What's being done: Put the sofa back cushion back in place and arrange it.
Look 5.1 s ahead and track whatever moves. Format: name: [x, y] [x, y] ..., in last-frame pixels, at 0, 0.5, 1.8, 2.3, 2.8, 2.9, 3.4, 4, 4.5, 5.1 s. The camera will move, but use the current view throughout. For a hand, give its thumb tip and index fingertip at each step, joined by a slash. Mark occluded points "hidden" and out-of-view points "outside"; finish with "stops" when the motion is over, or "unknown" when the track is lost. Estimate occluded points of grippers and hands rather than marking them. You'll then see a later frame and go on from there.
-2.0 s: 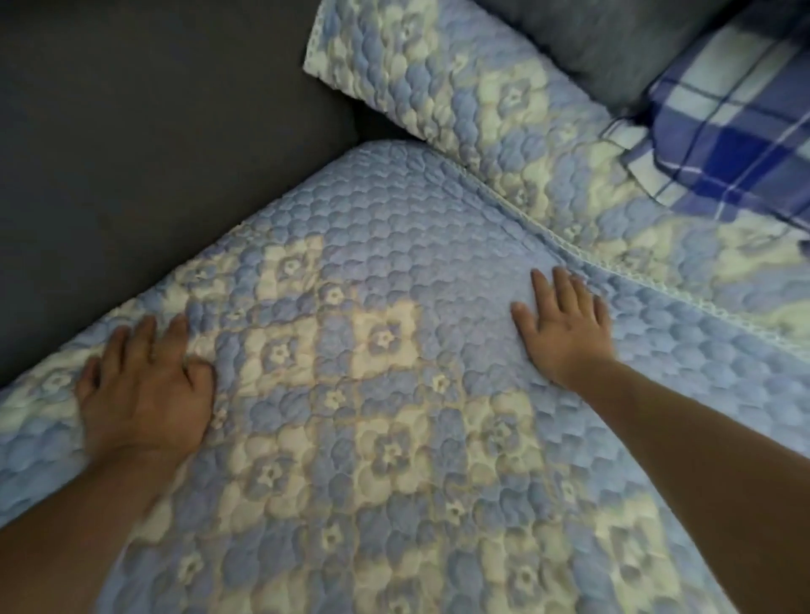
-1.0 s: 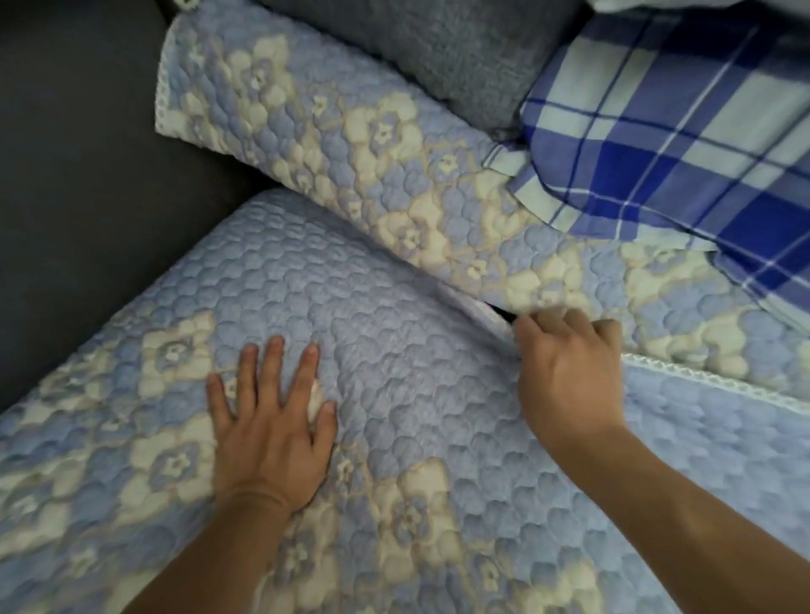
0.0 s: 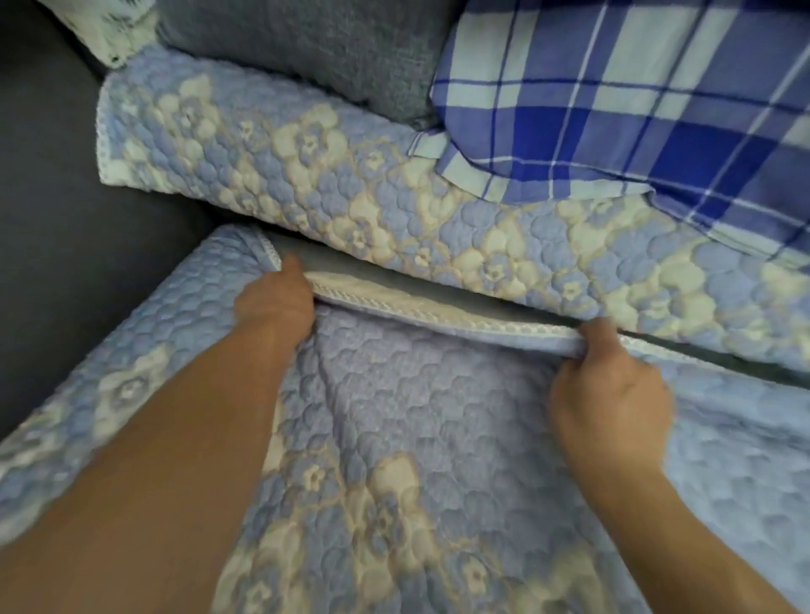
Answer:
blue quilted floral seat cover: [430, 494] [393, 465] [362, 410] [334, 385] [371, 422] [402, 444] [602, 511] outside [803, 581] [741, 574]
left hand: [290, 280]/[282, 269] [331, 276]/[320, 258] [362, 254]/[357, 235] [282, 220]/[273, 188] [332, 276]/[320, 261] [372, 318]/[368, 289] [392, 325]/[374, 297] [732, 368]/[695, 324] [769, 345]/[723, 303] [700, 335]/[650, 281]
right hand: [591, 356]/[583, 338] [420, 333]/[439, 305] [374, 275]/[394, 237] [383, 282]/[399, 234] [384, 288]/[398, 233] [391, 290]/[397, 242] outside outside/[800, 367] outside/[789, 370] outside/[795, 402]

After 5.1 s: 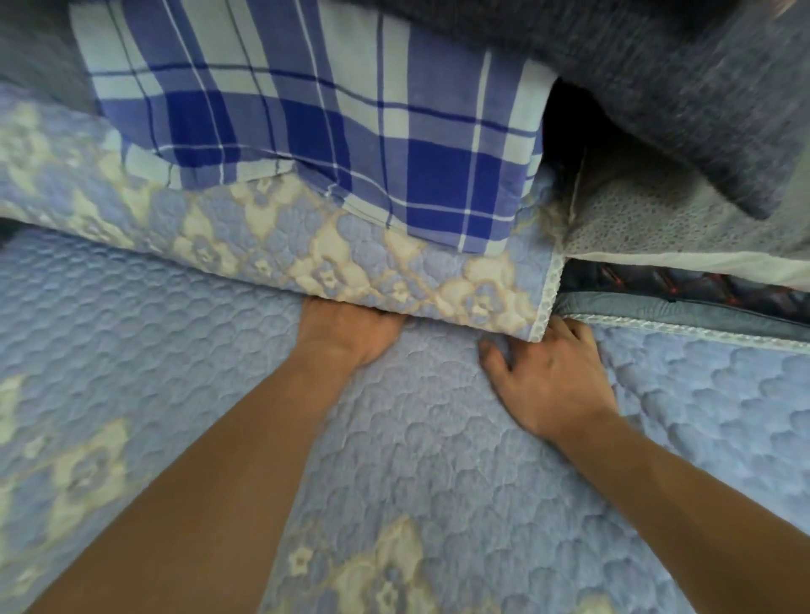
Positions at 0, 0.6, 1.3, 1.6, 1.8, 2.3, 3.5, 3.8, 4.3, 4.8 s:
blue quilted floral seat cover: [405, 506] outside outside outside outside outside outside outside outside outside
left hand: [411, 298]/[387, 249] [592, 473]/[552, 389] outside outside outside outside outside outside outside outside
right hand: [494, 345]/[512, 352] [570, 398]/[561, 357] outside outside outside outside outside outside outside outside

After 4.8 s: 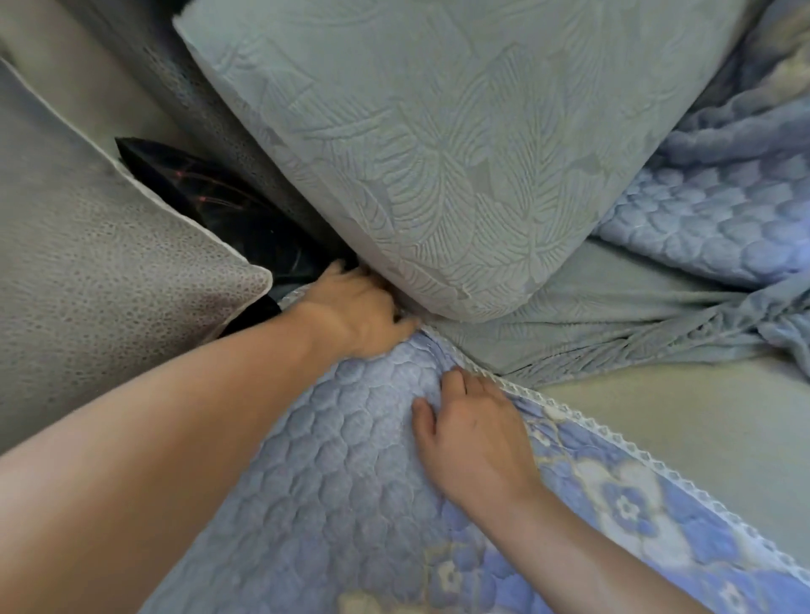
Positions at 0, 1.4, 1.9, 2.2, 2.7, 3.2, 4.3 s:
blue quilted floral seat cover: [342, 506] outside outside outside [506, 597] [483, 585] outside
left hand: [415, 313]/[396, 303] [447, 379]/[427, 384] outside/[646, 521] outside/[673, 523] outside/[753, 607] outside outside
right hand: [423, 406]/[446, 409] outside/[777, 562] outside outside outside outside outside

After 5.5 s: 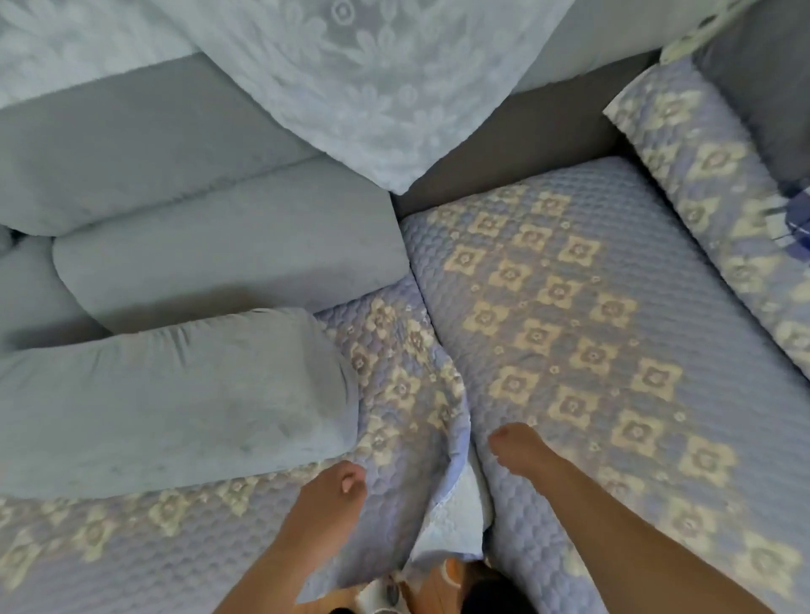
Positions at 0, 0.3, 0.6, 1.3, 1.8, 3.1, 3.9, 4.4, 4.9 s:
blue quilted floral seat cover: [215, 532] [394, 453] [389, 418] [409, 408] [392, 404] [390, 403] [381, 370] [382, 377] [379, 381]
left hand: [358, 478]/[369, 485] [409, 383]/[416, 375] [412, 314]/[422, 310] [433, 328]/[428, 324] [437, 330]/[419, 326] [431, 339]/[432, 331] [440, 328]/[451, 315] [432, 324]/[432, 314] [434, 304]/[433, 293]
right hand: [495, 437]/[495, 447] [455, 387]/[454, 399] [410, 424]/[422, 395] [494, 430]/[508, 412] [431, 405]/[448, 401] [439, 388]/[446, 400] [428, 349]/[436, 351] [418, 326]/[428, 341] [428, 332]/[436, 333]

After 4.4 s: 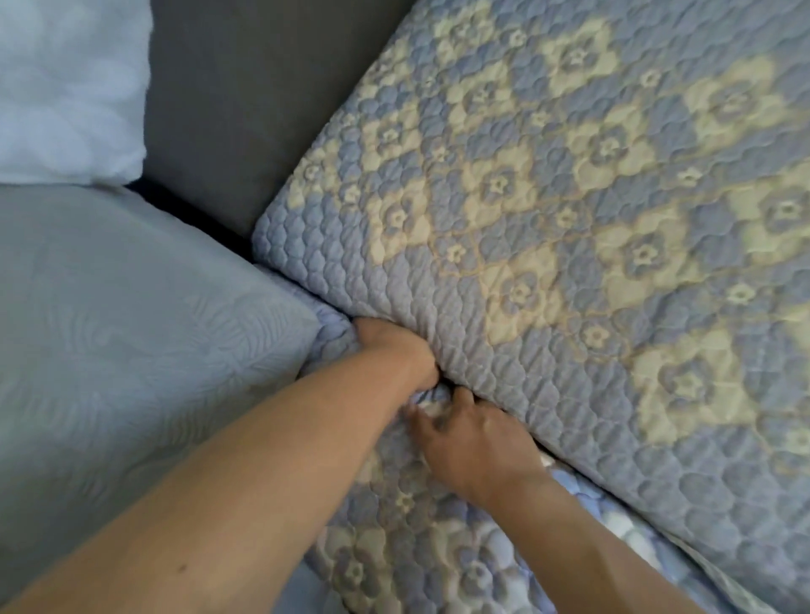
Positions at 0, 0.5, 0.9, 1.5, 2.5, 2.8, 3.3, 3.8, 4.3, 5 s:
blue quilted floral seat cover: [418, 532] [420, 560] [425, 559] [409, 524] outside outside outside outside outside outside
left hand: [428, 367]/[415, 344] [406, 336]/[390, 314] [389, 329]/[375, 307] [391, 340]/[367, 299] [648, 549]/[600, 516] outside/[676, 538] [740, 570]/[669, 514] [751, 567]/[696, 496] [735, 573]/[696, 525] [751, 567]/[706, 517]
right hand: [411, 405]/[448, 408] [436, 399]/[449, 382] [426, 413]/[458, 397] [421, 406]/[452, 395] outside outside outside outside outside outside

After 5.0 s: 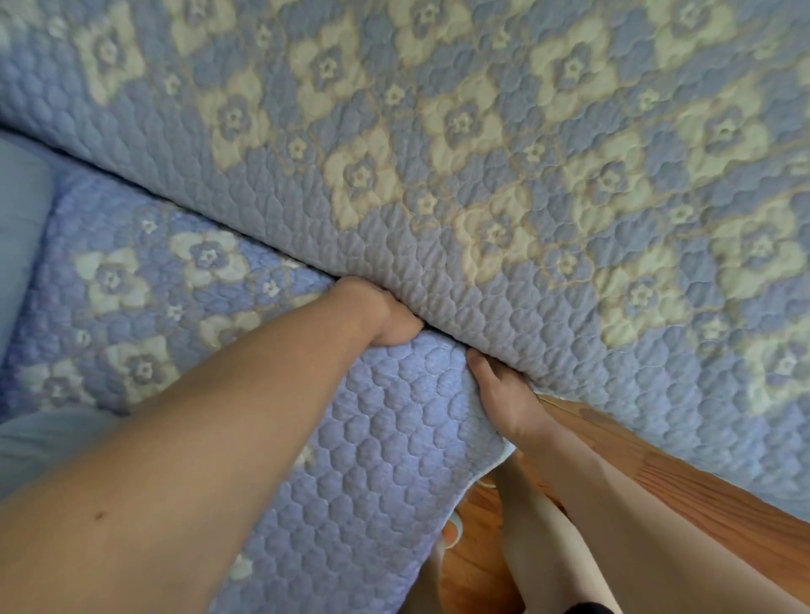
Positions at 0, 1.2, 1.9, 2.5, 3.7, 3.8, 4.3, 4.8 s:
blue quilted floral seat cover: [329, 468] outside stops
long gray back cushion: [44, 443] outside outside outside outside outside outside outside
left hand: [426, 306]/[423, 290] outside outside outside unknown
right hand: [467, 340]/[467, 344] outside unknown

